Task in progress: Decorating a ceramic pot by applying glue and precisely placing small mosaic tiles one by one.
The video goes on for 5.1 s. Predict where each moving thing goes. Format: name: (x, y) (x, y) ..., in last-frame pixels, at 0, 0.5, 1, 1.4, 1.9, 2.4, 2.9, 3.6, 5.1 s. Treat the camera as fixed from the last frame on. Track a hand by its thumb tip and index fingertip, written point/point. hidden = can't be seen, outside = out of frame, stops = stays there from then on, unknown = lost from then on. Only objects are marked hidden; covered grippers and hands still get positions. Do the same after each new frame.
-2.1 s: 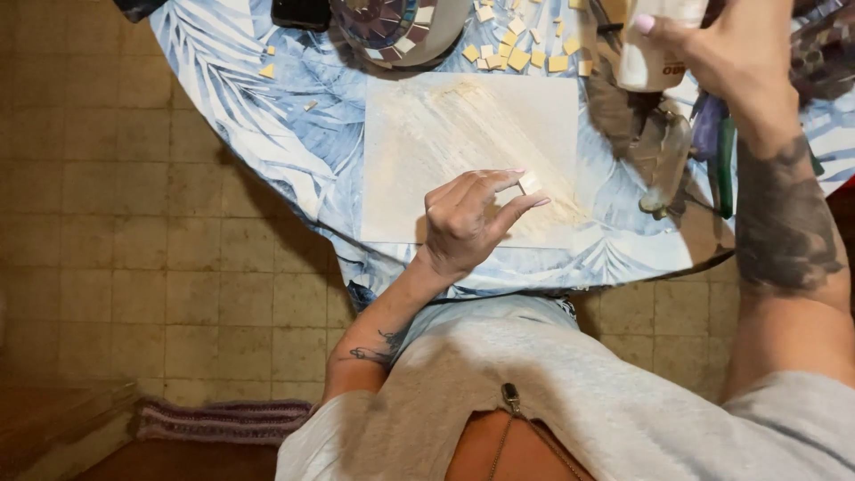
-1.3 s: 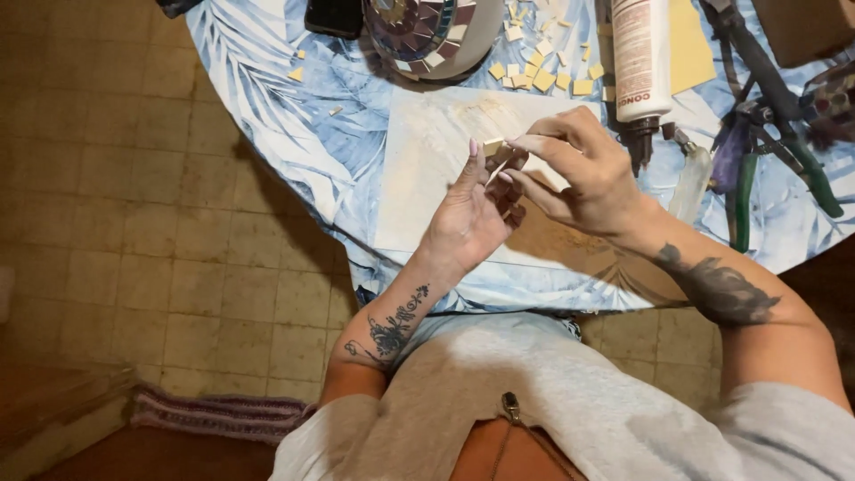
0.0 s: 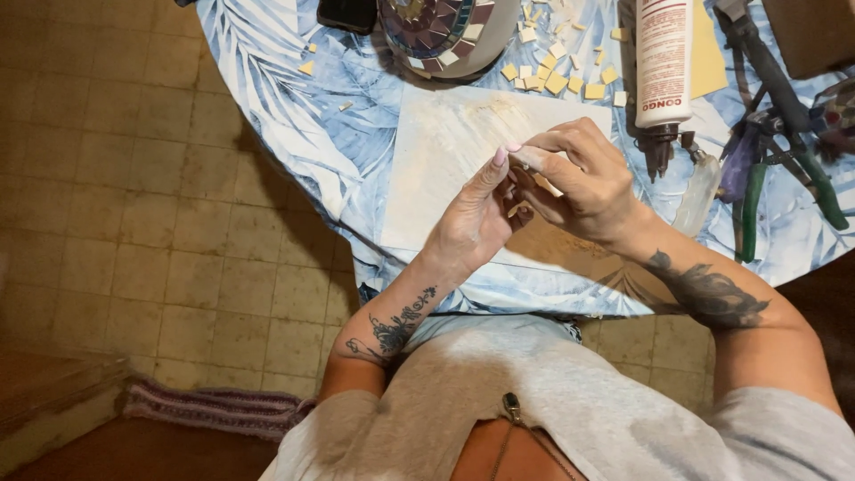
small yellow mosaic tile: (509, 159) (517, 150) (525, 80) outside outside outside (504, 51) (502, 99) (599, 261)
mosaic-covered ceramic pot: (448, 29) (448, 29) (448, 29) (448, 29) (448, 29) (448, 29) (448, 29) outside (512, 141)
left hand: (506, 146)/(520, 158) (512, 138)/(530, 148) (503, 126)/(522, 114) (505, 23)/outside outside (501, 17)/outside (434, 19)/outside (426, 15)/outside (595, 15)/(554, 64)
right hand: (515, 164)/(520, 161) (520, 156)/(530, 153) (530, 81)/(532, 72) outside outside outside (506, 54)/(521, 52) (498, 115)/(511, 98) (578, 270)/(617, 251)

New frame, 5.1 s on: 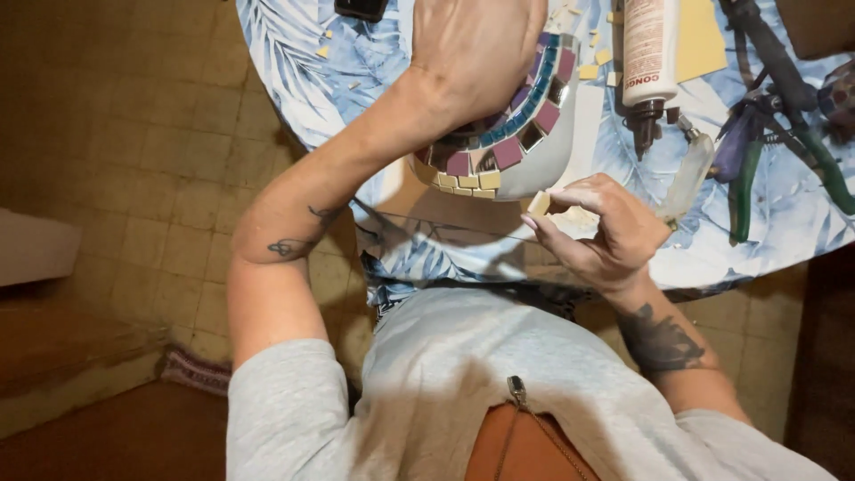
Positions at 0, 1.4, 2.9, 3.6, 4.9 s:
small yellow mosaic tile: (538, 204) (511, 167) (507, 162) stops
left hand: outside/(505, 29) outside/(490, 50) outside/(494, 45) outside/(492, 41) outside/(495, 34)
right hand: (521, 214)/(553, 195) (495, 185)/(537, 158) (514, 171)/(516, 160) (503, 193)/(506, 159) (502, 186)/(504, 155)

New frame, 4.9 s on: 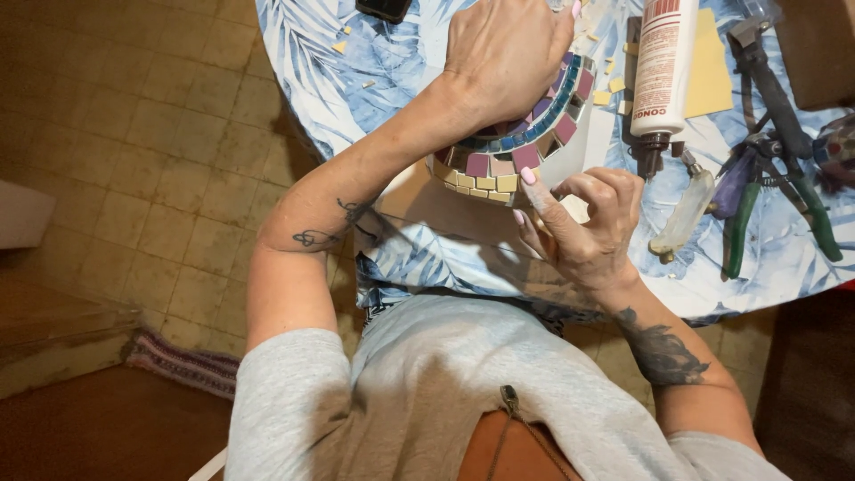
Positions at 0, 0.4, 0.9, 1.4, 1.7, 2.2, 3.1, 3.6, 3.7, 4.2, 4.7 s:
right hand: (521, 205)/(527, 175) (522, 203)/(527, 174) (521, 203)/(528, 174) (526, 201)/(529, 175) (536, 202)/(548, 174) (521, 195)/(532, 162) (523, 189)/(534, 160) (522, 189)/(537, 160) (522, 190)/(536, 160) (523, 188)/(538, 159) (556, 208)/(576, 153)

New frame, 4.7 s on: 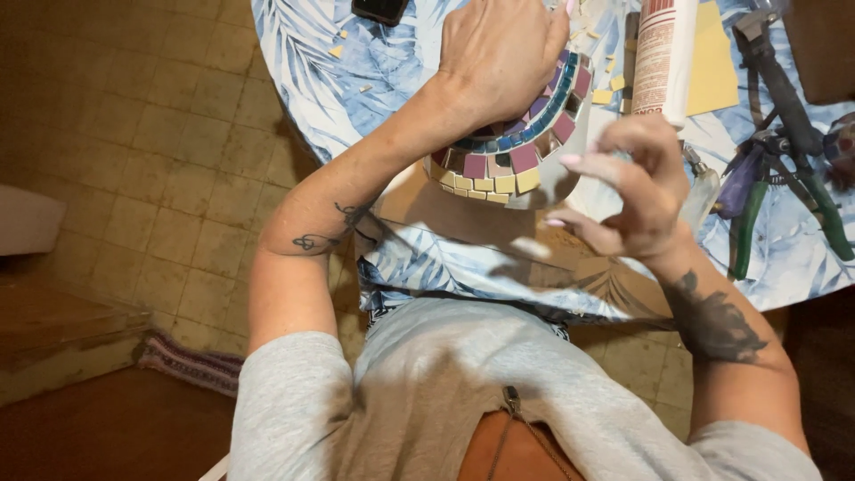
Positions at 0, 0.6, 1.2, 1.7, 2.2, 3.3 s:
mosaic-covered ceramic pot: (509, 120) (511, 121) (510, 120) (510, 120) (510, 118) (535, 123)
left hand: (558, 9)/(517, 54) (553, 3)/(525, 43) (549, 6)/(518, 42) (545, 9)/(519, 41) (546, 2)/(528, 40) (621, 24)/(609, 31)
right hand: (552, 214)/(572, 157) (524, 229)/(523, 177) (527, 225)/(524, 177) (525, 220)/(523, 177) (509, 221)/(600, 163) (544, 212)/(644, 71)

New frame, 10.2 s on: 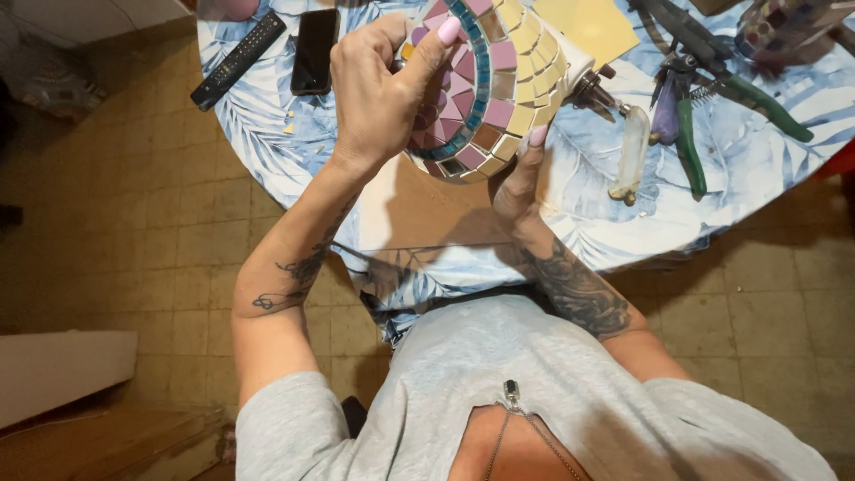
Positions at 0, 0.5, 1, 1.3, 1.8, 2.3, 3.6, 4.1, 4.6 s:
mosaic-covered ceramic pot: (484, 87) (460, 87) (451, 91) (422, 81) (429, 95) (396, 88) (350, 38) (344, 38) (336, 49)
left hand: (453, 22)/(391, 76) (420, 24)/(381, 75) (397, 41)/(393, 84) (348, 41)/(359, 58) (348, 125)/(370, 108) (331, 109)/(352, 98) (319, 79)/(340, 59) (309, 79)/(344, 62) (286, 170)/(352, 166)
right hand: (542, 133)/(538, 91) (534, 125)/(503, 96) (525, 141)/(510, 95) (511, 74)/(514, 19) (566, 60)/outside (422, 178)/(381, 78) (382, 81)/outside (382, 75)/outside (374, 99)/(325, 27)

